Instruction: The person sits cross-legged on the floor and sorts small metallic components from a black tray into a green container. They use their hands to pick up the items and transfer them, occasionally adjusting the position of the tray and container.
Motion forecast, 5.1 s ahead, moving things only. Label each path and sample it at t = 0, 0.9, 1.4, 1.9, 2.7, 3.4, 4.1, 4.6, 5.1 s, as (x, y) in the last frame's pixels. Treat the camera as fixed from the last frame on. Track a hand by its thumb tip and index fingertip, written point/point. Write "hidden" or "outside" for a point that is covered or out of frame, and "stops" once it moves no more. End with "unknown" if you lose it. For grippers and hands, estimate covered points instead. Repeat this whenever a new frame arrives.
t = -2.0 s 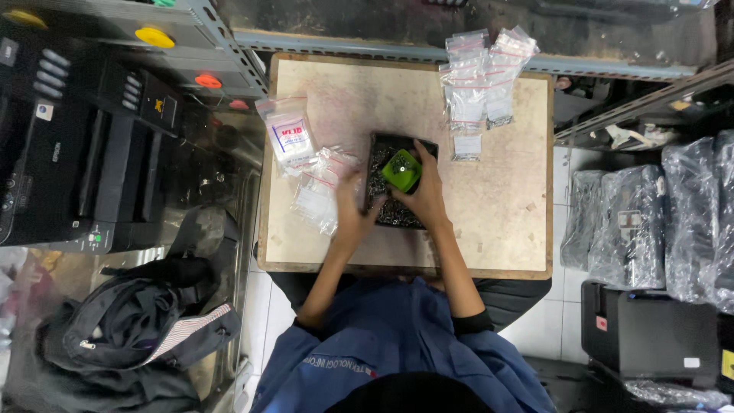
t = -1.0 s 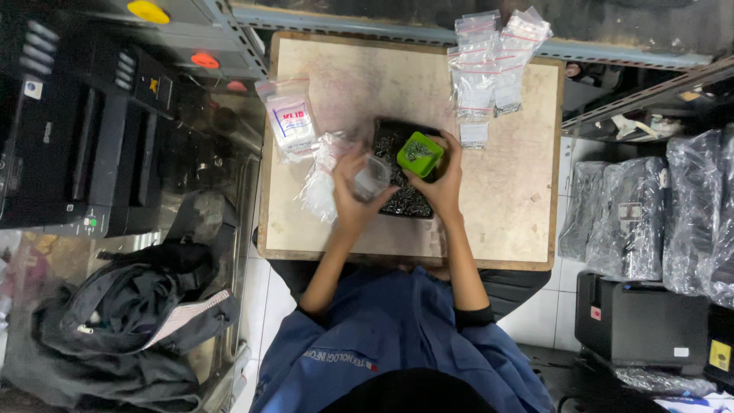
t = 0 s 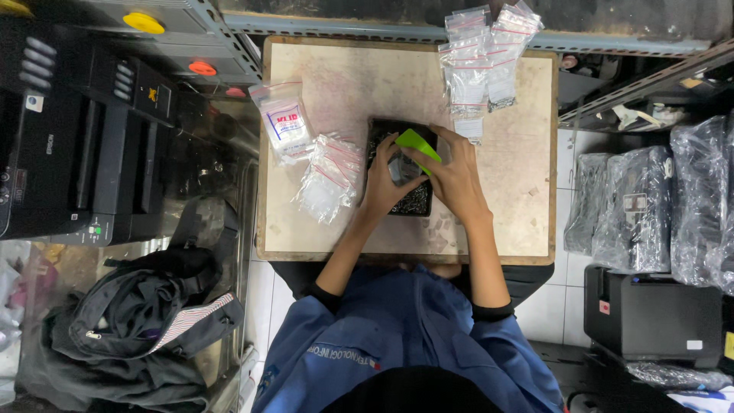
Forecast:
left hand: (428, 176)/(395, 131) (422, 174)/(378, 140) (416, 169)/(386, 139) (387, 153)/(389, 141) (400, 160)/(403, 159) (399, 161)/(402, 161) (389, 161)/(393, 159) (400, 165)/(397, 171) (397, 168)/(384, 178)
right hand: (429, 160)/(407, 150) (414, 172)/(423, 124) (398, 184)/(408, 157) (418, 152)/(416, 149) (405, 160)/(408, 160) (409, 163)/(413, 167) (415, 163)/(426, 173) (416, 164)/(424, 179) (402, 169)/(414, 180)

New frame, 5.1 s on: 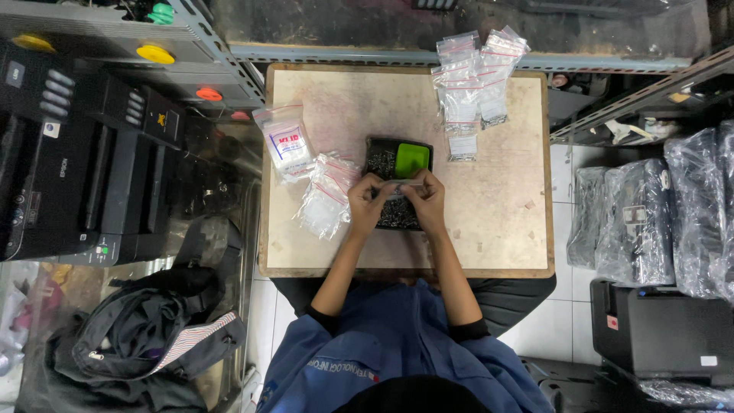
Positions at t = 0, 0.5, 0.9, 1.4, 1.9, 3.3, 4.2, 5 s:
clear zip bag with red seal: (397, 189) (399, 193) (463, 181) (503, 102) (496, 114) stops
clear zip bag of metal parts: (462, 143) (462, 143) (462, 143) (462, 143) (460, 134) (449, 118) stops
left hand: (395, 183)/(383, 193) (397, 185)/(392, 195) (376, 176)/(410, 180) (379, 175)/(405, 184) (376, 172)/(404, 182) (341, 177)/(369, 175) (345, 176)/(372, 174) (355, 174)/(379, 177)
right hand: (400, 185)/(412, 194) (402, 185)/(416, 197) (486, 169)/(479, 176) (530, 86)/(523, 81) (447, 139)/(469, 122) (388, 199)/(380, 186) (372, 194)/(380, 197) (398, 176)/(406, 192)

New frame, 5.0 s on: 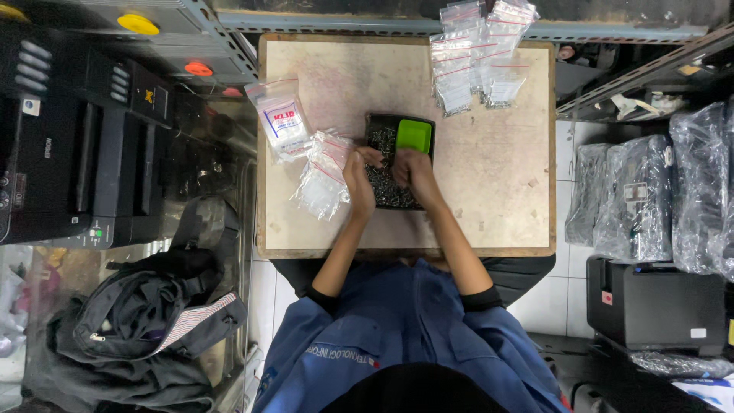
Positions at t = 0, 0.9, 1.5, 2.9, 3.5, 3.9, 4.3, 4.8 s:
small green container: (414, 137) (414, 137) (414, 137) (414, 137) (414, 137) (414, 136) (402, 140) (406, 169)
handful of small metal parts: hidden (407, 168) hidden hidden (417, 174) (424, 184) (419, 179) hidden
left hand: (355, 151)/(379, 154) (355, 150)/(375, 152) (391, 144)/(399, 131) (386, 147)/(400, 169) (392, 162)/(392, 135) (392, 150)/(399, 116) (398, 161)/(392, 122) (413, 186)/(401, 141)
right hand: (399, 153)/(407, 170) (406, 138)/(390, 143) (380, 168)/(378, 178) (414, 159)/(408, 160) (421, 160)/(418, 155) (425, 171)/(416, 161) (421, 170)/(406, 163) (420, 141)/(425, 165)

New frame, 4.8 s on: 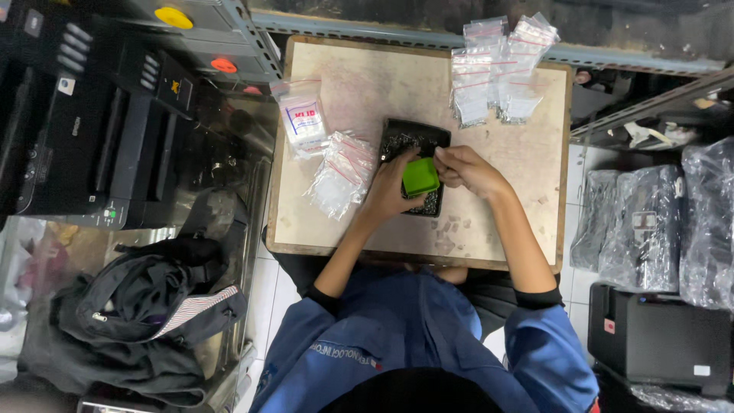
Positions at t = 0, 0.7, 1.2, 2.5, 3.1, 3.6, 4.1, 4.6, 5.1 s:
right hand: (438, 149)/(441, 173) (429, 151)/(446, 173) (422, 169)/(441, 186) (428, 168)/(430, 181) (419, 163)/(425, 177) (421, 153)/(441, 180) (426, 165)/(443, 184) (427, 172)/(435, 187) (423, 163)/(423, 175)

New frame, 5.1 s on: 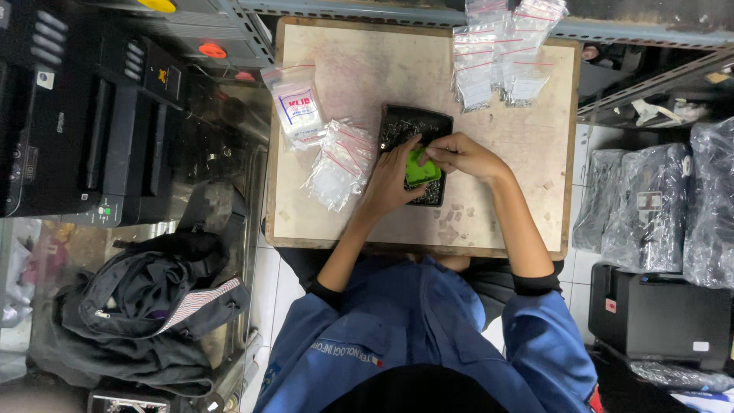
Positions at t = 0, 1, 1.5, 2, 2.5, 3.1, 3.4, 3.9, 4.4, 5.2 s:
handful of small metal parts: hidden hidden hidden hidden hidden (440, 151) (448, 146) (450, 145) stops
right hand: (426, 151)/(426, 165) (414, 159)/(427, 167) (425, 137)/(434, 167) (426, 149)/(420, 157) (420, 156)/(419, 159) (438, 144)/(424, 136) (446, 157)/(431, 137) (435, 150)/(427, 149) (434, 142)/(426, 143) (439, 142)/(432, 146)

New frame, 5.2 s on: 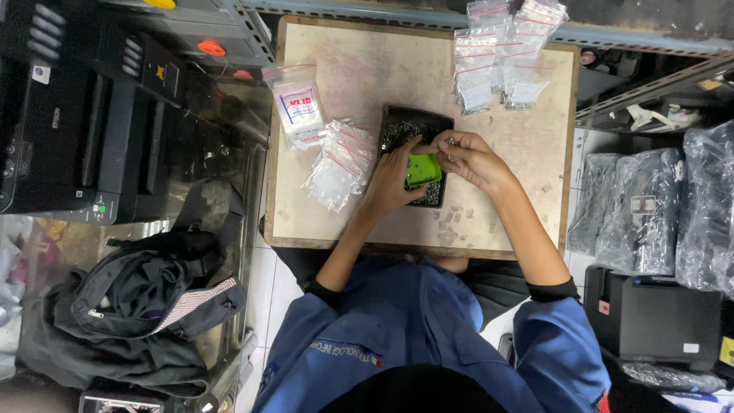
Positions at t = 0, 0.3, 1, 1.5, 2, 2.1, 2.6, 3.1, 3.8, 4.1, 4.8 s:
right hand: (440, 144)/(433, 147) (444, 141)/(436, 142) (438, 139)/(432, 150) (436, 144)/(428, 148) (435, 143)/(427, 148) (436, 144)/(427, 149) (434, 145)/(433, 150) (441, 133)/(428, 148) (441, 154)/(428, 146) (440, 152)/(426, 145) (430, 147)/(433, 166)

